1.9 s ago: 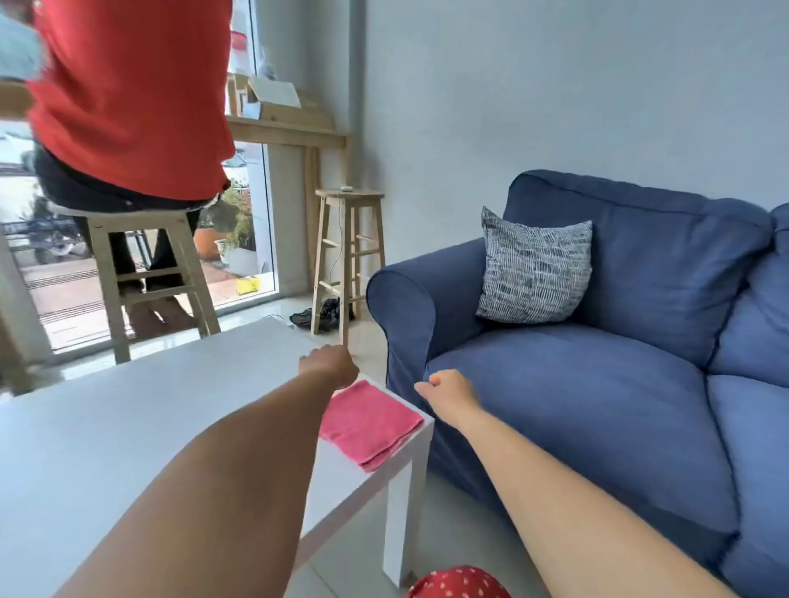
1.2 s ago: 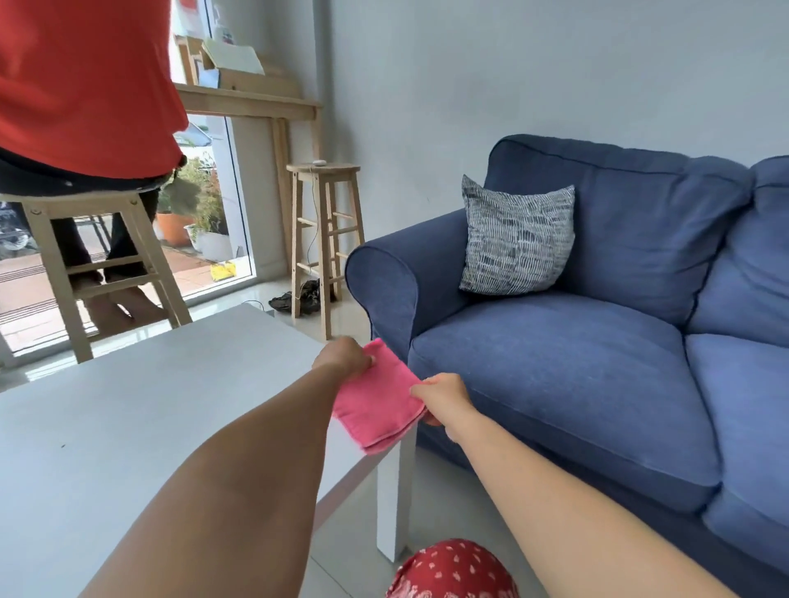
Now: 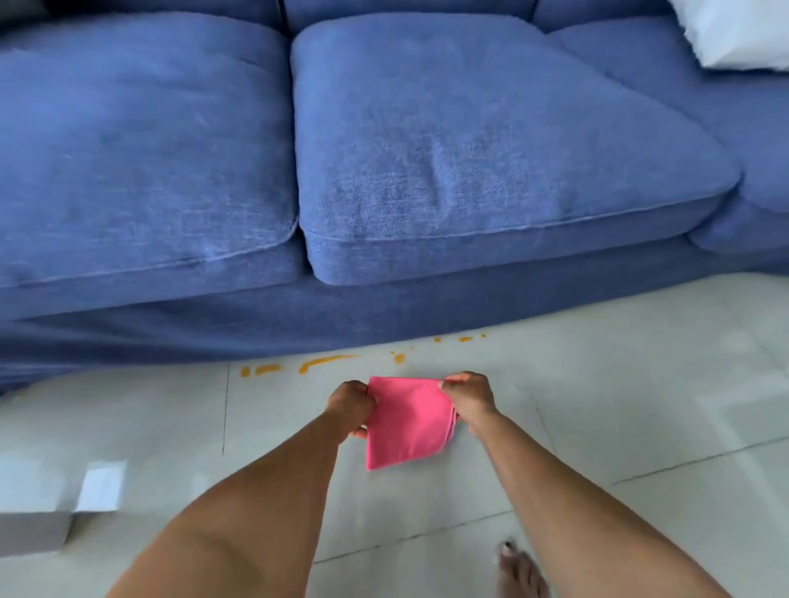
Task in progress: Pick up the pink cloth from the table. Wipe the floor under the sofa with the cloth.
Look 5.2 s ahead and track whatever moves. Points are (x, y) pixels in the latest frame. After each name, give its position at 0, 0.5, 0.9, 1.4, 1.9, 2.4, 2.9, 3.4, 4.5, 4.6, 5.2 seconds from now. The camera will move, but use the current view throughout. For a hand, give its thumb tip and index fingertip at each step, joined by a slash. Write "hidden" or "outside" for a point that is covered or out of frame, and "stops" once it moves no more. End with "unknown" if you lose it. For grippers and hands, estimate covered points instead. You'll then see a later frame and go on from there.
pink cloth: (409, 419) (408, 411) (510, 389) (425, 364) (412, 361) (435, 356) (468, 348) (432, 371) (321, 440) (358, 407) (249, 422)
left hand: (369, 403)/(377, 404) (357, 390)/(356, 368) (367, 396)/(352, 369) (364, 396)/(352, 368) (355, 398)/(347, 370) (354, 400)/(347, 370) (354, 398)/(347, 368) (255, 421)/(228, 404) (211, 437)/(194, 413) (202, 441)/(175, 425) (196, 443)/(177, 424)
right hand: (438, 390)/(437, 392) (374, 421)/(377, 398) (476, 387)/(494, 366) (396, 378)/(401, 351) (385, 367)/(390, 344) (409, 353)/(419, 334) (440, 343)/(455, 329) (408, 377)/(413, 352) (304, 480)/(289, 450) (339, 433)/(332, 404) (235, 459)/(216, 437)

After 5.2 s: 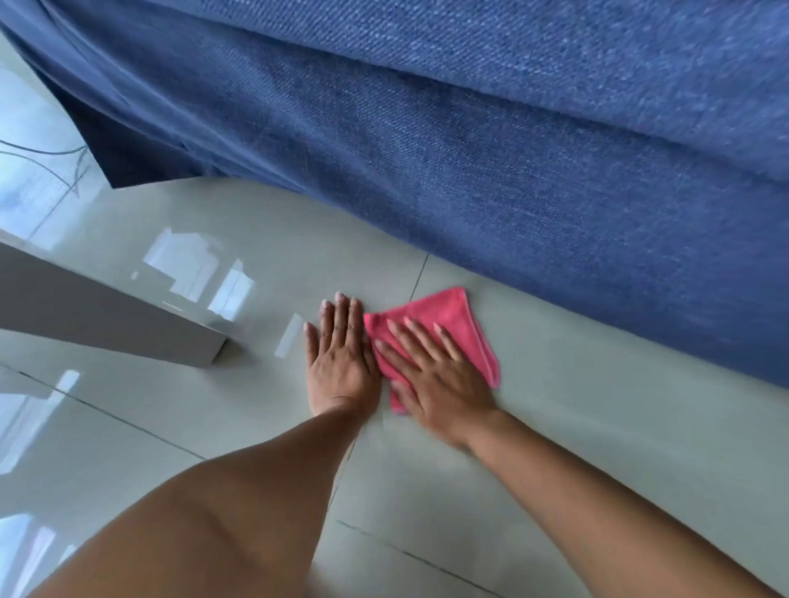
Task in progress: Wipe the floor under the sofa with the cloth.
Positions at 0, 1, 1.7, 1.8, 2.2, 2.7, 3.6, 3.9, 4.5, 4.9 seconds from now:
pink cloth: (433, 349) (500, 294) (569, 329) (529, 338) (711, 389) outside outside (699, 494) (602, 434) (710, 386)
left hand: (362, 336)/(348, 299) (357, 341)/(347, 299) (459, 341)/(453, 301) (463, 340)/(454, 301) (461, 342)/(453, 301) (581, 369)/(571, 322) (610, 382)/(587, 330) (585, 382)/(571, 332) (522, 360)/(514, 314) (520, 361)/(511, 313)
right hand: (397, 381)/(385, 341) (457, 279)/(468, 265) (528, 309)/(540, 294) (484, 342)/(490, 305) (656, 354)/(657, 342) (735, 468)/(757, 426) (759, 385)/(770, 373) (646, 518)/(647, 458) (549, 455)/(557, 402) (655, 349)/(648, 341)

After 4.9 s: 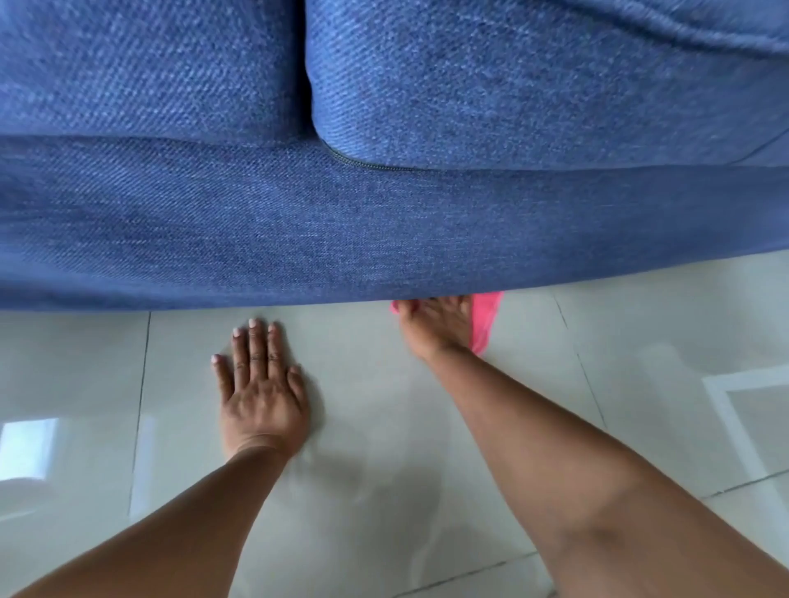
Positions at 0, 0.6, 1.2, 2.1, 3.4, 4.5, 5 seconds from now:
pink cloth: (450, 311) (448, 322) (404, 337) (240, 322) (348, 347) (510, 417) (432, 309)
left hand: (290, 370)/(266, 328) (188, 378)/(149, 342) (181, 377)/(149, 338) (80, 418)/(50, 380) (235, 395)/(204, 358) stops
right hand: (400, 302)/(402, 296) (400, 318)/(419, 290) (363, 354)/(366, 311) (184, 330)/(201, 306) (298, 364)/(307, 318) (475, 435)/(467, 391) (383, 291)/(386, 286)

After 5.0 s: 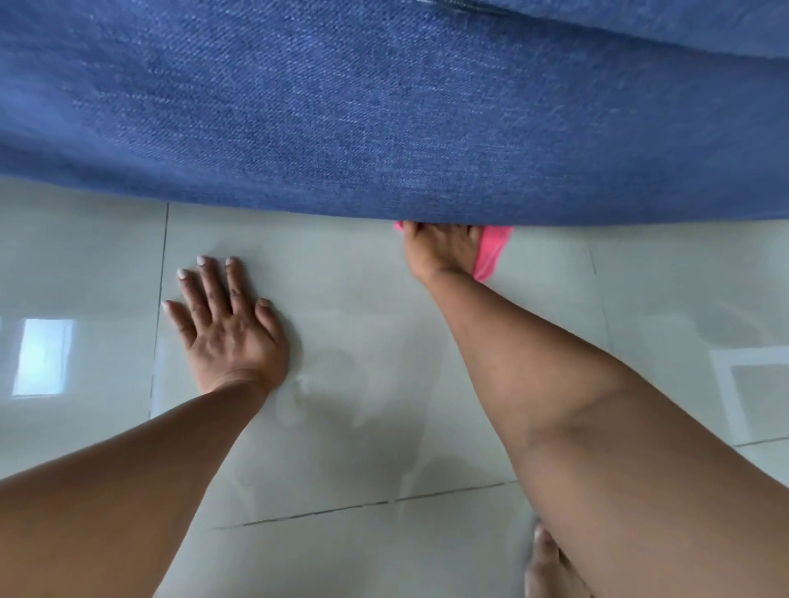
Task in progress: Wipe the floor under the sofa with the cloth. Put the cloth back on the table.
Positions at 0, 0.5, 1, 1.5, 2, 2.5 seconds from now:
pink cloth: (459, 240) (271, 303) (190, 533) hidden hidden hidden
left hand: (258, 305)/(225, 264) (185, 283)/(159, 253) (59, 347)/(160, 390) unknown
right hand: (410, 215)/(413, 212) (220, 356)/(206, 307) (228, 401)/(191, 454) unknown

